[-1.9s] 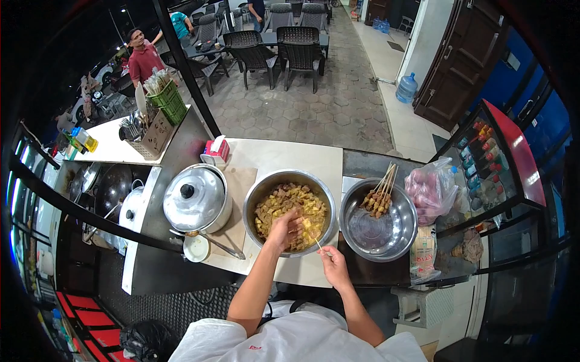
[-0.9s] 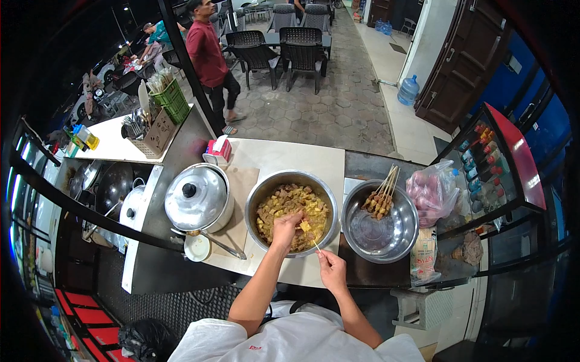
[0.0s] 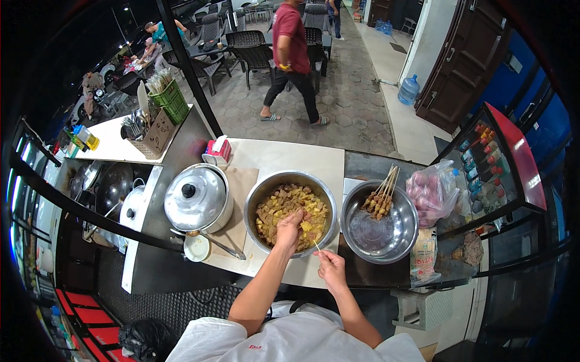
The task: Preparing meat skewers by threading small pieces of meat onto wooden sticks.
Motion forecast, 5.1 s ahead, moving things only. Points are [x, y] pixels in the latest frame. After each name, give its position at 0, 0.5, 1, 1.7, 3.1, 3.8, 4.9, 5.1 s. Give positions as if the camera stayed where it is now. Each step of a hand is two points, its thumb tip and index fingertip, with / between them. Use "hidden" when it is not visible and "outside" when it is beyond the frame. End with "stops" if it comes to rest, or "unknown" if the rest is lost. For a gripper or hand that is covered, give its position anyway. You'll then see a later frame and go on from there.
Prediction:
wooden skewer with meat: [312, 238] [310, 238] [308, 235] [306, 236] [307, 234] [302, 235] [295, 230] [296, 230]
left hand: [301, 212]/[307, 213] [301, 211]/[309, 213] [296, 209]/[302, 212] [295, 208]/[302, 212] [296, 209]/[303, 211] [294, 208]/[300, 211] [288, 206]/[289, 213] [282, 203]/[287, 210]
right hand: [322, 253]/[317, 254] [318, 253]/[316, 251] [317, 252]/[317, 247] [317, 254]/[315, 250] [315, 247]/[315, 242] [310, 249]/[304, 249] [303, 245]/[304, 242] [302, 245]/[303, 242]

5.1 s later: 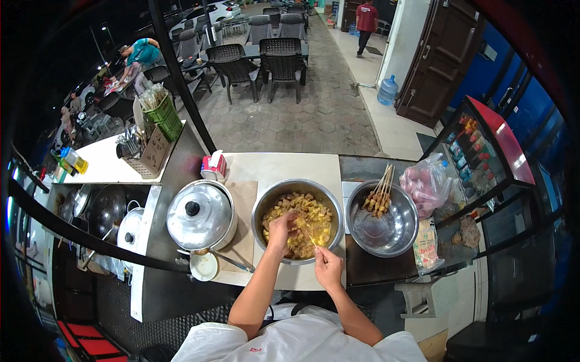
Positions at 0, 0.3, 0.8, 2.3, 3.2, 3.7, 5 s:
wooden skewer with meat: [310, 237] [309, 238] [321, 232] [383, 194] hidden hidden hidden
left hand: [293, 212]/[298, 218] [299, 214]/[301, 220] [313, 226]/[316, 228] [301, 237]/[293, 232] [294, 229]/[288, 226] [294, 234]/[287, 229] [283, 228]/[282, 220]
right hand: [319, 251]/[319, 247] [318, 253]/[318, 248] [329, 244]/[326, 243] [410, 179]/[408, 170] [425, 268]/[426, 268] [426, 267]/[427, 267] [450, 242]/[450, 233]

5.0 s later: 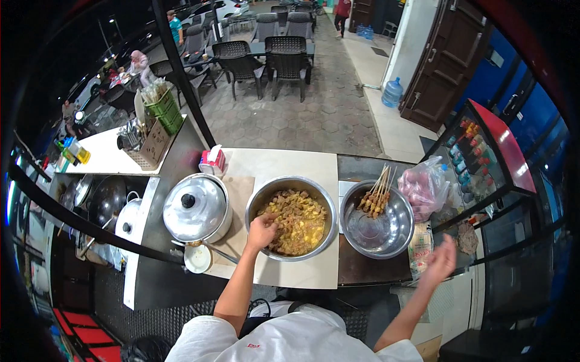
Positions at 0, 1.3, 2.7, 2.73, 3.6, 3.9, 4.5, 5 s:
wooden skewer: hidden [388, 225] [336, 238] [335, 237] [333, 237] [314, 237] [308, 232] [310, 236]
small piece of marinated meat: hidden hidden hidden hidden hidden [285, 223] [295, 227] [299, 229]
left hand: [276, 224]/[276, 217] [296, 216]/[294, 212] [284, 211]/[283, 212] [284, 213]/[283, 213] [290, 215]/[289, 214] [288, 217]/[288, 216] [295, 221]/[298, 220] [298, 218]/[304, 220]
right hand: [444, 247]/[445, 237] [391, 236]/[384, 233] [342, 254]/[334, 250] [341, 253]/[332, 248] [341, 251]/[334, 251] [323, 249]/[317, 251] [317, 242]/[312, 242] [320, 250]/[316, 255]

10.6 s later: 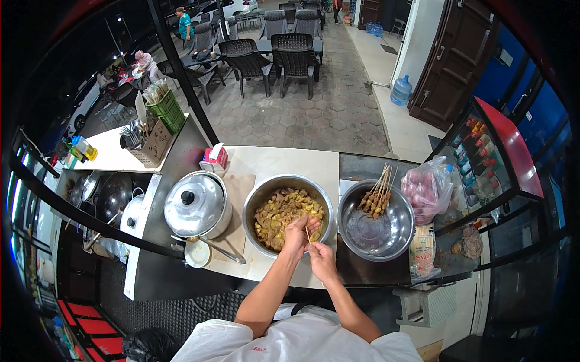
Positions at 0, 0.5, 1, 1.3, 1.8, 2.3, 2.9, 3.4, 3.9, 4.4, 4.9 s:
wooden skewer: [308, 235] [312, 235] [310, 234] [310, 234] [306, 233] [300, 227] [299, 221] [300, 222] [300, 222] [296, 221] [292, 222]
small piece of marinated meat: [307, 222] [310, 220] [305, 219] [301, 218] [299, 217] [298, 218] [297, 219] [299, 219] [298, 219] [295, 219] [293, 224]
left hand: [305, 214]/[312, 216] [305, 215]/[314, 215] [304, 214]/[311, 212] [295, 214]/[304, 215] [298, 212]/[303, 214] [298, 215]/[303, 218] [287, 216]/[297, 217] [299, 219]/[300, 217] [297, 216]/[300, 219] stops

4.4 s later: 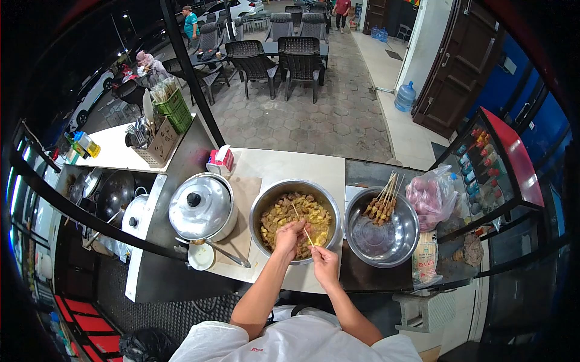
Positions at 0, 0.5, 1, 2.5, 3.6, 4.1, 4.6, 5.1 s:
wooden skewer: [303, 226] [298, 227] [312, 228] [328, 238] [314, 238] [320, 234] stops
small piece of marinated meat: [302, 224] [300, 229] [312, 229] hidden [312, 236] [319, 233] [323, 235] [323, 236]
left hand: [303, 220]/[305, 223] [300, 223]/[302, 226] [293, 227]/[294, 226] [263, 237]/[265, 233] [296, 219]/[301, 214] [295, 222]/[293, 223] [287, 231]/[291, 223] [293, 236]/[296, 232]
right hand: [313, 250]/[311, 248] [310, 252]/[309, 247] [324, 252]/[324, 252] [335, 252]/[328, 255] [328, 259]/[321, 257] [333, 256]/[326, 255] [337, 258]/[330, 257] [336, 259]/[330, 258]

